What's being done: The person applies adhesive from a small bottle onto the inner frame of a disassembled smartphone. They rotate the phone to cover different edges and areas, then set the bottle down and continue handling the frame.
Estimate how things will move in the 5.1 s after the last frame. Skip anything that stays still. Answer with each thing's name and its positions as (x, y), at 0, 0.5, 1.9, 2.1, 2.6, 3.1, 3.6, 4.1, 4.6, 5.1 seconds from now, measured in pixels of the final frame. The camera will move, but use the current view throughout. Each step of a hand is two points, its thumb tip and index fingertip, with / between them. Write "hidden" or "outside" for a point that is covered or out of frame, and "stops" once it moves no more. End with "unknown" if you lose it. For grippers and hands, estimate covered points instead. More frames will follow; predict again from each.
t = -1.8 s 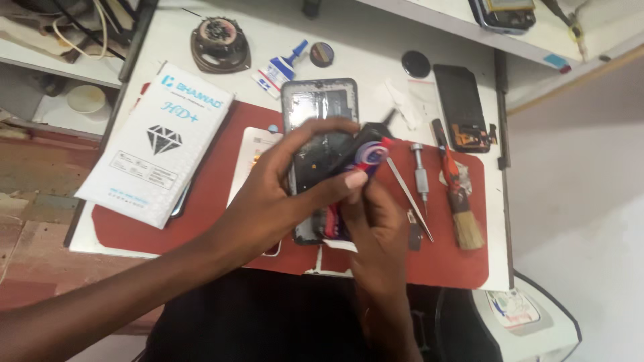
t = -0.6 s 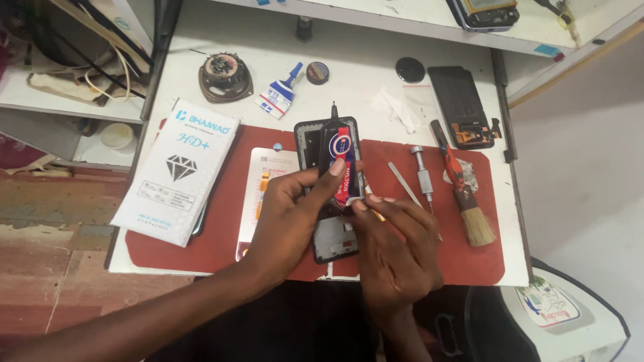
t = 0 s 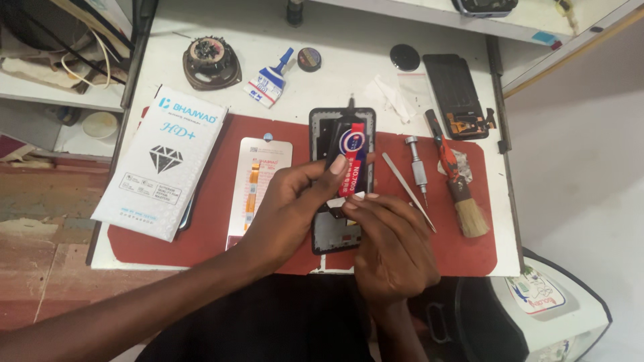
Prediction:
black adhesive tube with red and blue label: (348, 159) (367, 169) (395, 176) (452, 197) (433, 202) (508, 229) (432, 202) (422, 208) (424, 208) (440, 215)
disassembled smartphone frame: (340, 181) (354, 190) (344, 191) (339, 192) (343, 203) (340, 216) (335, 201) (334, 188) (335, 189) (335, 177)
left hand: (337, 167)/(364, 177) (367, 219)/(372, 199) (371, 206)/(376, 203) (363, 190)/(381, 162) (370, 208)/(333, 89) (358, 223)/(348, 138) (381, 226)/(386, 142) (388, 220)/(378, 130) (378, 187)/(384, 144) (382, 189)/(392, 165)
right hand: (362, 208)/(353, 201) (367, 200)/(369, 198) (398, 202)/(397, 191) (465, 213)/(461, 186) (454, 223)/(443, 196) (512, 236)/(498, 213) (463, 224)/(426, 188) (440, 211)/(427, 186) (451, 227)/(427, 192) (448, 232)/(447, 198)

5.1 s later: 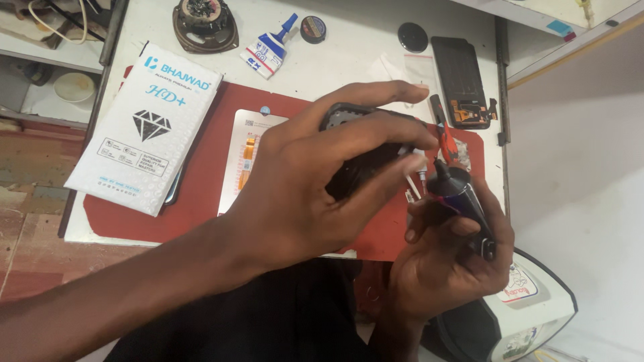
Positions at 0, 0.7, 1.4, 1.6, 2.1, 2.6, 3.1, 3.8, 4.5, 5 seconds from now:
black adhesive tube with red and blue label: (461, 204) (452, 214) (453, 214) (451, 215) (435, 232) (437, 232) (448, 233) (437, 212) (433, 207) (426, 203)
disassembled smartphone frame: (360, 156) (372, 147) (365, 148) (369, 149) (387, 139) (366, 139) (346, 152) (375, 152) (358, 147) (345, 151)
left hand: (413, 172)/(428, 145) (417, 181)/(419, 167) (413, 173)/(415, 155) (404, 181)/(416, 168) (389, 173)/(354, 187) (389, 177)/(392, 180) (392, 180)/(403, 171) (419, 188)/(414, 177) (409, 173)/(412, 165) (398, 167)/(403, 152)
right hand: (472, 223)/(467, 187) (465, 223)/(476, 200) (460, 227)/(478, 199) (453, 230)/(479, 201) (435, 230)/(458, 225) (435, 238)/(462, 225) (454, 248)/(484, 219) (474, 216)/(428, 204) (465, 214)/(422, 202) (455, 206)/(422, 196)

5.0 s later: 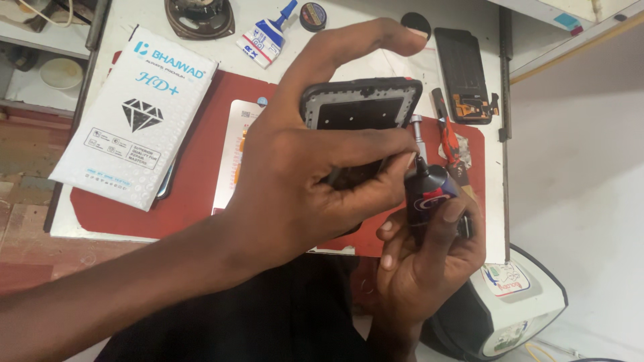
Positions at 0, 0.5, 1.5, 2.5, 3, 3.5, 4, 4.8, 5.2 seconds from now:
black adhesive tube with red and blue label: (433, 200) (431, 201) (440, 205) (426, 216) (453, 212) (464, 179) (436, 174) (445, 167) (446, 150)
disassembled smartphone frame: (354, 146) (352, 141) (380, 126) (391, 147) (374, 130) (358, 215) (429, 313) (360, 136) (361, 137)
left hand: (410, 163)/(416, 148) (405, 161)/(416, 145) (409, 137)/(392, 151) (409, 174)/(468, 100) (384, 165)/(388, 158) (414, 232)/(404, 215) outside (413, 205)/(406, 182) (419, 187)/(399, 173)
right hand: (463, 204)/(428, 193) (462, 209)/(428, 189) (442, 218)/(460, 188) (442, 213)/(456, 194) (460, 228)/(470, 196) (484, 185)/(469, 163) (414, 215)/(453, 190) (466, 193)/(454, 141) (455, 189)/(437, 139)

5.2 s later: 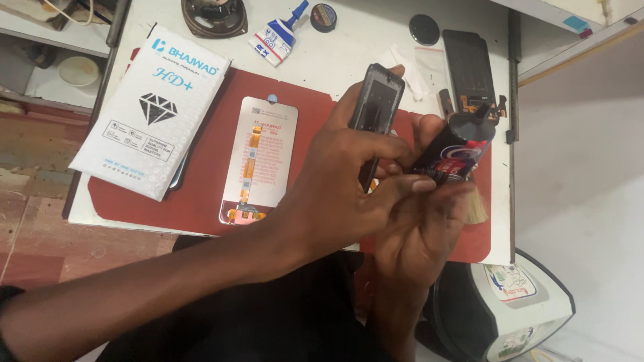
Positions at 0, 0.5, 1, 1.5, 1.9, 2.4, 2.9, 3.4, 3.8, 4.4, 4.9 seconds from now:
black adhesive tube with red and blue label: (455, 151) (531, 175) (548, 230) (529, 199) (527, 211) (531, 216) (511, 203) (445, 172) (431, 165) stops
disassembled smartphone frame: (370, 136) (378, 175) (373, 186) (364, 150) (369, 151) (374, 157) (362, 168) (363, 186) stops
left hand: (427, 186)/(407, 172) (417, 179)/(378, 65) (373, 126)/(396, 104) (434, 236)/(457, 137) (435, 207)/(460, 101) (440, 220)/(461, 108) (414, 136)/(434, 66) (383, 146)/(417, 105) (373, 147)/(414, 108) (365, 152)/(410, 116) (365, 152)/(413, 113)
right hand: (464, 190)/(447, 139) (534, 203)/(522, 168) (538, 228)/(521, 210) (500, 206)/(523, 193) (484, 230)/(510, 190) (483, 227)/(537, 206) (529, 223)/(541, 177) (448, 180)/(467, 145) (431, 156)/(448, 138) (429, 155)/(442, 134) (432, 156)/(447, 137)

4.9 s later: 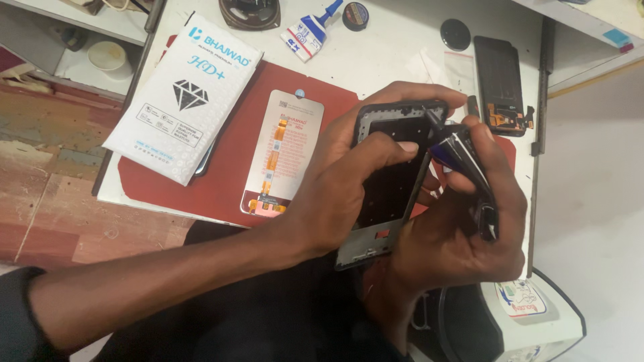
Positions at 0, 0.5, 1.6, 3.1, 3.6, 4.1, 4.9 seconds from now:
black adhesive tube with red and blue label: (466, 167) (464, 171) (466, 167) (504, 164) (503, 162) (509, 165) (530, 195)
disassembled smartphone frame: (390, 184) (390, 186) (389, 186) (381, 188) (376, 185) (374, 183) (381, 182)
left hand: (401, 149)/(452, 113) (400, 153)/(450, 118) (398, 154)/(446, 120) (388, 146)/(437, 109) (383, 146)/(428, 110) (405, 136)/(436, 107) (426, 137)/(444, 86)
right hand: (471, 157)/(486, 140) (476, 158)/(484, 143) (472, 167)/(485, 141) (534, 179)/(533, 122) (525, 173)/(531, 125) (517, 171)/(520, 134) (520, 198)/(553, 165)

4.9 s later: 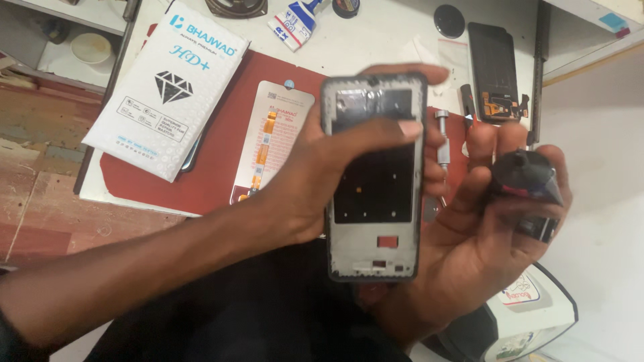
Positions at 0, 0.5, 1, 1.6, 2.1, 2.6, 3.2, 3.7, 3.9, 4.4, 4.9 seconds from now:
black adhesive tube with red and blue label: (527, 189) (538, 197) (477, 174) (412, 180) (477, 182) (457, 153) (441, 148) (437, 164) (444, 159) (536, 190) (559, 217)
disassembled smartphone frame: (373, 177) (358, 152) (312, 128) (302, 105) (316, 113) (325, 124) (327, 123) (328, 103) (335, 111) (328, 113) (342, 212)
left hand: (419, 130)/(440, 76) (334, 54)/(405, 69) (272, 33)/(343, 53) (256, 17)/(324, 29) (279, 48)/(342, 42) (295, 76)/(351, 63) (295, 70)/(349, 59) (300, 36)/(355, 29) (313, 36)/(363, 44) (303, 46)/(362, 43) (339, 122)/(384, 151)
right hand: (517, 192)/(551, 158) (544, 209)/(591, 167) (481, 177)/(492, 144) (407, 192)/(421, 152) (476, 189)/(497, 158) (468, 161)/(463, 130) (446, 154)/(447, 123) (452, 171)/(445, 136) (460, 167)/(454, 130) (535, 201)/(551, 168) (574, 222)/(568, 202)

